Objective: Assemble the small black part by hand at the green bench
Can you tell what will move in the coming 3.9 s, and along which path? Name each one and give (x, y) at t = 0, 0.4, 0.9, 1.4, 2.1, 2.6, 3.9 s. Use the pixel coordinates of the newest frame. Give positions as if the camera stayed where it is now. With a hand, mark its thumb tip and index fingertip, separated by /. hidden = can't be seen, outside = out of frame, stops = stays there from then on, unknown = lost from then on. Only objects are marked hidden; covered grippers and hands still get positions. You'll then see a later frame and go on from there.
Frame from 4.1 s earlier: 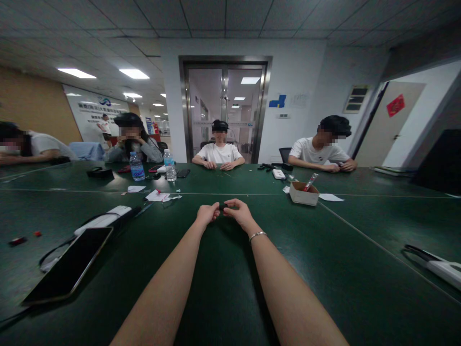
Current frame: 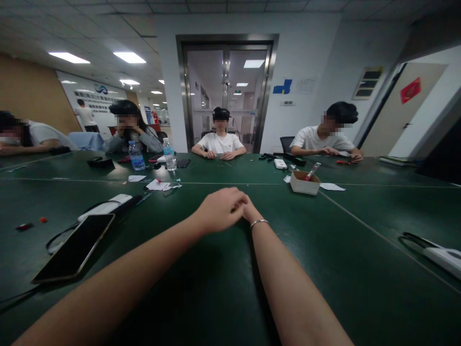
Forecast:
left hand: (250, 211)/(253, 207) (228, 195)/(231, 201) (228, 197)/(229, 196) stops

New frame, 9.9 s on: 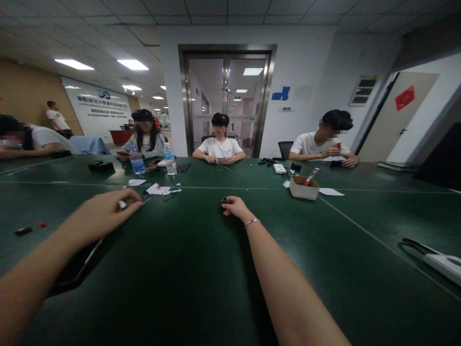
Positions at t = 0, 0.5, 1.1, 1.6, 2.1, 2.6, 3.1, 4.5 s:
small white piece: (122, 205) (221, 200) (219, 203) (219, 203) (218, 201) (219, 201) hidden hidden
left hand: (145, 205)/(145, 205) (234, 202)/(232, 201) (229, 205)/(229, 203) (229, 209)/(229, 203) (229, 206)/(228, 201) (229, 205)/(229, 201) (229, 203)/(228, 201) (227, 200)/(226, 198)

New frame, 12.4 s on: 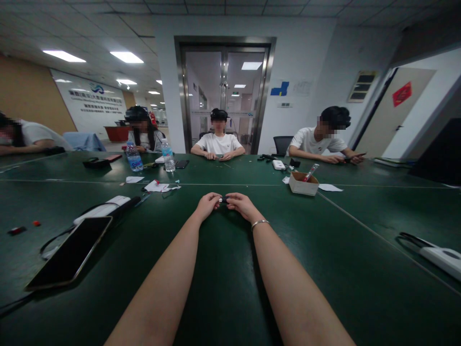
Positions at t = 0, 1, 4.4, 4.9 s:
small black part: (224, 200) (224, 199) (120, 258) (188, 224)
left hand: (227, 199)/(229, 199) (226, 202)/(229, 197) (130, 265)/(139, 261) (199, 231)/(199, 229)

